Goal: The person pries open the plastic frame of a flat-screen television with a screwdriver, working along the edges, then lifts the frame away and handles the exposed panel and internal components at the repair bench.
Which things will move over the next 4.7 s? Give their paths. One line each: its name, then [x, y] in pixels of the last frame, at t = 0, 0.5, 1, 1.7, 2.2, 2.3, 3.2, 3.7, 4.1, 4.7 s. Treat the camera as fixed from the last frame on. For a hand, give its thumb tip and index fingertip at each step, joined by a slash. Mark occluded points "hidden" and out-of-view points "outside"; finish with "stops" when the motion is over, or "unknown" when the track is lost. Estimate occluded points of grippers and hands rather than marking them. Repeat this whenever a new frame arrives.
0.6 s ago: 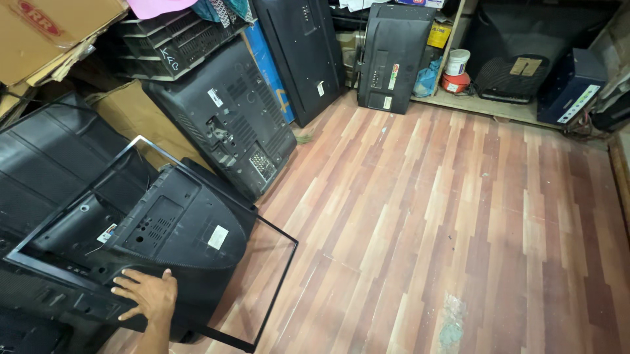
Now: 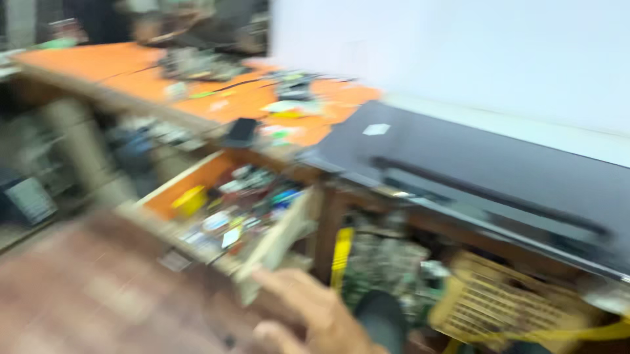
long green circuit board strip: hidden hidden hidden hidden [459, 264] [480, 274] [470, 274] [472, 275] [476, 275] [484, 259]
right hand: [280, 331]/[273, 278] outside outside [624, 324]/outside [616, 334]/[625, 330] outside outside [629, 348]/outside outside [551, 317]/[586, 308]

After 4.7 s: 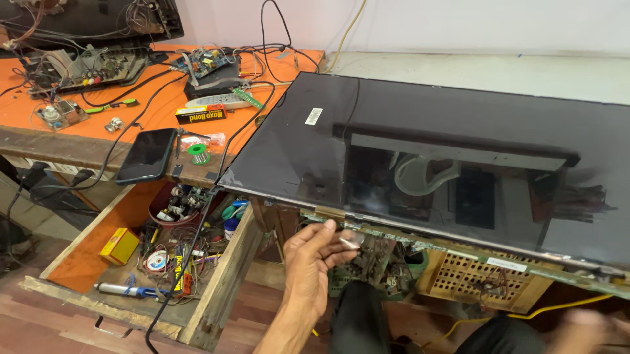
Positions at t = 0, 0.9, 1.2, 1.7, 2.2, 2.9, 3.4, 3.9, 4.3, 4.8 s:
left hand: [329, 221]/[337, 227] [343, 218]/[347, 221] [346, 218]/[349, 219] [350, 216]/[352, 216] [351, 215]/[354, 216] [352, 215]/[356, 214] [365, 221]/[363, 215] stops
right hand: [533, 299]/[570, 289] [362, 241]/[358, 233] [362, 239]/[358, 229] [366, 234]/[366, 229] [370, 233]/[371, 229] [373, 232]/[371, 228] [388, 235]/[379, 225] [391, 230]/[383, 223] [393, 224]/[383, 219] [392, 238]/[380, 230]

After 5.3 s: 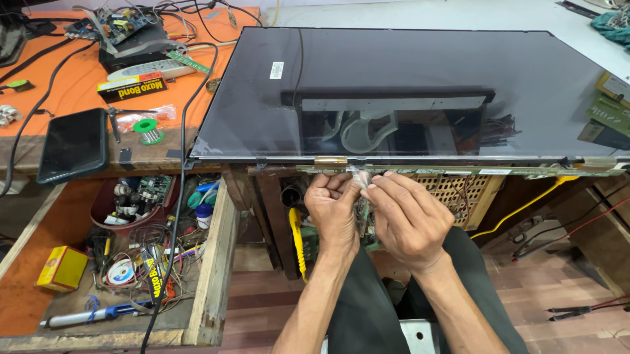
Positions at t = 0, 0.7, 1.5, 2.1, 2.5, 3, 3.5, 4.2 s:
long green circuit board strip: [451, 172] [451, 170] [449, 169] [450, 174] [455, 178] [457, 177] [460, 178] [452, 188]
left hand: [361, 175]/[350, 166] [362, 176]/[348, 169] [361, 175]/[348, 166] [350, 176]/[343, 169] [347, 179]/[342, 174] [348, 180]/[342, 167] [355, 186]/[337, 167] [351, 192]/[339, 177]
right hand: [378, 187]/[374, 184] [384, 193]/[372, 179] [372, 206]/[364, 185] [366, 199]/[367, 192] [377, 180]/[376, 170] [382, 173]/[367, 162] [390, 188]/[376, 143] [385, 196]/[375, 154]

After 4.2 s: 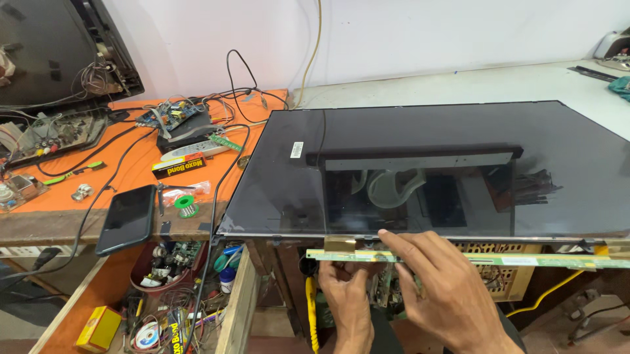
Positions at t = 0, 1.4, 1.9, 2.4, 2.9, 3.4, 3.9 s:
flat-screen television panel: [418, 165] [415, 172] [495, 148] [396, 161] [414, 139] stops
long green circuit board strip: [472, 260] hidden hidden hidden [434, 210] stops
right hand: [399, 270]/[385, 229] outside outside outside outside outside outside

